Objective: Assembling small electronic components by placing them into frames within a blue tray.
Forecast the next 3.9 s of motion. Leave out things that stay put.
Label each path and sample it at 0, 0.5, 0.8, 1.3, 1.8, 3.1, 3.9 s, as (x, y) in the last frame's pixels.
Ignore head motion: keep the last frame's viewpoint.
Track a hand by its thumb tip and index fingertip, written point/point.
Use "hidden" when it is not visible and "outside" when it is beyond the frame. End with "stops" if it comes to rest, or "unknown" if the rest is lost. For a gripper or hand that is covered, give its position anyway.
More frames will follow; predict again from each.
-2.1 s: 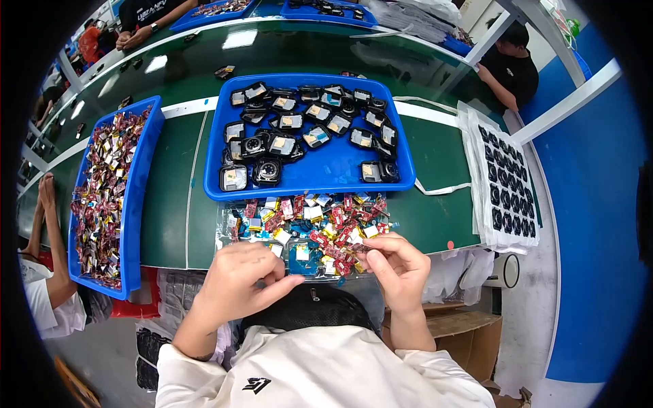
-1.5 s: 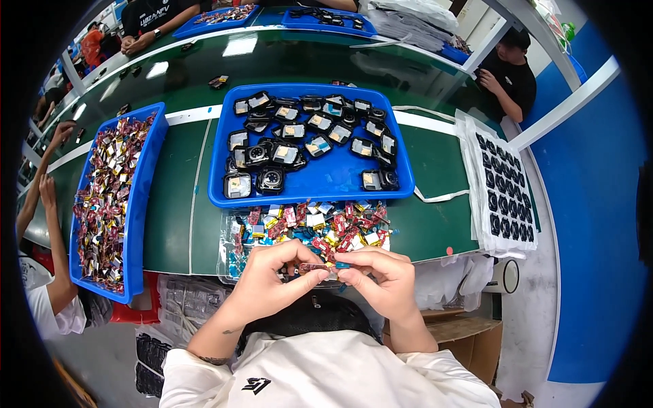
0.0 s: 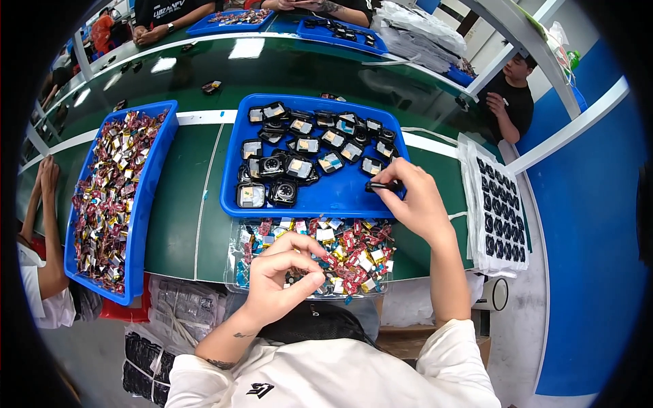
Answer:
red circuit board with battery: (304, 273) (311, 259) (310, 261) (334, 262) (350, 267) (408, 129) hidden
black smartwatch case: (384, 186) (343, 250) (343, 255) (354, 255) (368, 261) (403, 119) hidden
left hand: (323, 275)/(321, 271) (335, 257)/(334, 251) (332, 259)/(332, 255) (337, 268)/(336, 258) (343, 278)/(341, 275) (318, 265)/(301, 275) (311, 245)/(308, 235)
right hand: (383, 191)/(388, 180) (347, 258)/(348, 231) (344, 264)/(347, 239) (363, 255)/(365, 245) (360, 262)/(374, 255) (408, 111)/(409, 114) (343, 240)/(345, 218)

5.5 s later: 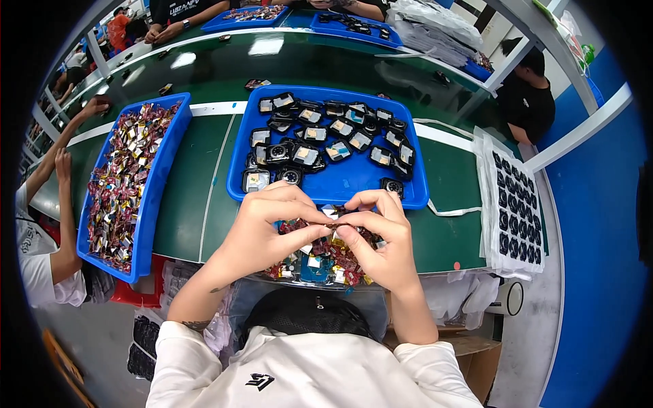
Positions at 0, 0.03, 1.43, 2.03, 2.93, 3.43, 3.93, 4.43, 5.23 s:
red circuit board with battery: (333, 226) (332, 228) (335, 261) (323, 272) (304, 241) (303, 240) (304, 240) (332, 243) (344, 251)
black smartwatch case: (406, 155) (406, 155) (406, 155) (406, 155) (337, 225) (335, 235) (333, 236) (354, 234) (357, 247)
left hand: (321, 232)/(326, 220) (320, 234)/(325, 222) (330, 265)/(332, 259) (326, 272)/(325, 270) (328, 237)/(328, 234) (324, 235)/(323, 231) (323, 232)/(321, 232) (336, 246)/(334, 236) (337, 254)/(332, 242)
right hand: (342, 228)/(345, 218) (343, 229)/(345, 220) (352, 259)/(353, 247) (341, 229)/(348, 217) (339, 247)/(344, 235) (337, 257)/(339, 246) (336, 262)/(353, 234) (362, 237)/(366, 223) (353, 249)/(354, 231)

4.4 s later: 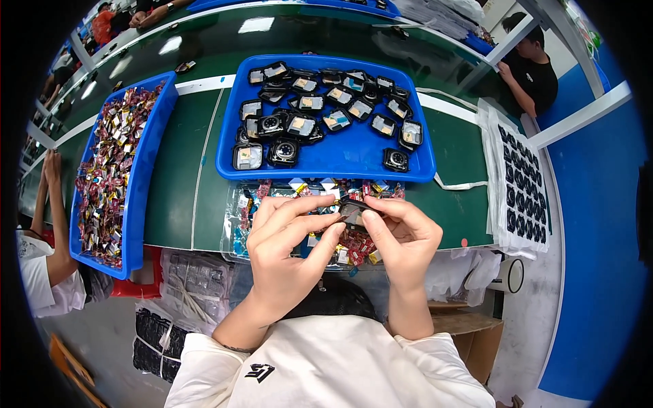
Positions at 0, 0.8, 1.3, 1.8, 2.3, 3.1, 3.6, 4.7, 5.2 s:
red circuit board with battery: (333, 223) (346, 231) (386, 179) (431, 86) hidden hidden hidden hidden hidden
black smartwatch case: (355, 212) (358, 225) (390, 166) (438, 85) hidden hidden hidden hidden hidden
red circuit board with battery: hidden hidden hidden hidden (247, 225) (319, 231) (321, 232) (312, 224) (316, 242)
left hand: (337, 226)/(334, 216) (338, 235)/(332, 222) (287, 217)/(281, 218) (214, 196)/(221, 213) (257, 235)/(247, 208) (305, 233)/(315, 223) (307, 231)/(301, 232) (304, 228)/(291, 228) (323, 242)/(316, 226)
right hand: (366, 216)/(369, 199) (355, 229)/(356, 209) (399, 169)/(403, 157) (442, 85)/(444, 88) (417, 116)/(411, 111) (328, 235)/(336, 220) (334, 236)/(340, 226) (329, 239)/(338, 217) (339, 234)/(339, 221)

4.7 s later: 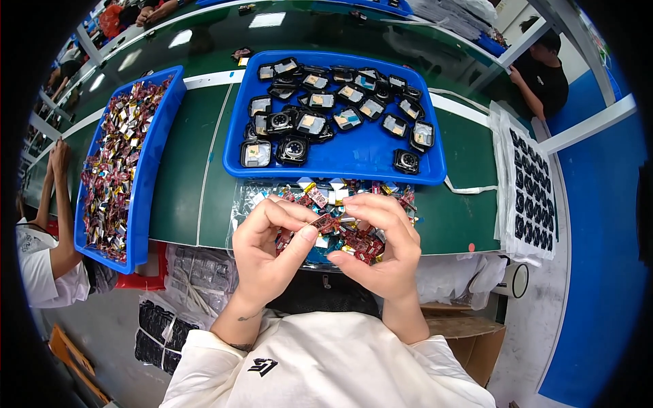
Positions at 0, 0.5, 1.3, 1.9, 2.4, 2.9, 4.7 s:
red circuit board with battery: (320, 224) (323, 243) (322, 253) (301, 247) (286, 221) (305, 210) (357, 214)
black smartwatch case: (311, 123) (311, 123) (311, 123) (312, 124) (358, 170) (337, 198) (367, 207)
left hand: (312, 229)/(299, 228) (331, 243)/(324, 226) (336, 258)/(334, 254) (323, 250)/(322, 248) (316, 213)/(315, 211) (327, 199)/(326, 198) (307, 217)/(294, 213)
right hand: (337, 240)/(347, 218) (347, 236)/(348, 222) (356, 219)/(362, 221) (315, 114)/(306, 95) (362, 160)/(367, 138) (339, 209)/(341, 181) (361, 205)/(360, 187)

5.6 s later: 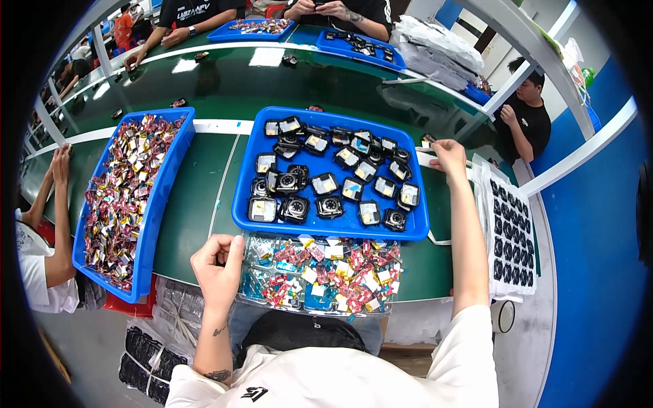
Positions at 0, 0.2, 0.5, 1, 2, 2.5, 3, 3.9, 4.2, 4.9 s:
red circuit board with battery: hidden hidden (265, 254) (266, 256) (323, 279) (324, 285) (332, 292) (318, 293) (324, 296) (331, 284)
black smartwatch case: (394, 219) (394, 219) (394, 219) (394, 219) (394, 219) (394, 219) (394, 219) (392, 220) (385, 218) (404, 231)
left hand: (237, 237)/(238, 245) (235, 236)/(239, 245) (259, 263)/(258, 258) (274, 261)/(272, 250) (313, 281)/(313, 267) (323, 293)/(317, 283) (326, 296)/(323, 290) (319, 298)/(319, 292) (322, 298)/(321, 292) (337, 287)/(335, 284)
right hand: (434, 143)/(435, 143) (418, 184)/(416, 178) (363, 301)/(366, 295) (333, 307)/(338, 303) (333, 282)/(337, 275) (343, 284)/(345, 274) (342, 292)/(346, 279) (383, 245)/(393, 212) (373, 242)/(385, 206) (402, 232)/(412, 217)

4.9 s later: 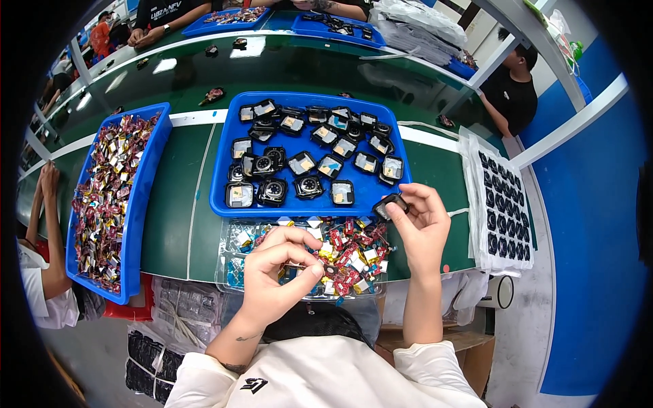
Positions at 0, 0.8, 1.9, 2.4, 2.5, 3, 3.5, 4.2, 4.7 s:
red circuit board with battery: (314, 267) (290, 257) (333, 256) (338, 269) (336, 266) (329, 274) (328, 296) (461, 116) hidden
black smartwatch case: (390, 207) (323, 249) (352, 249) (351, 265) (349, 264) (330, 266) (333, 288) (461, 111) hidden
left hand: (321, 270)/(319, 267) (314, 251)/(314, 249) (325, 264)/(327, 255) (330, 276)/(330, 268) (330, 273)/(326, 263) (327, 276)/(317, 264) (320, 300)/(315, 281) (196, 224)/(196, 221) (197, 226)/(197, 224)
right hand: (388, 208)/(398, 192) (328, 255)/(336, 236) (352, 249)/(356, 229) (342, 265)/(359, 260) (341, 266)/(356, 260) (343, 268)/(354, 258) (343, 311)/(335, 305) (439, 112)/(462, 113) (449, 116)/(472, 126)

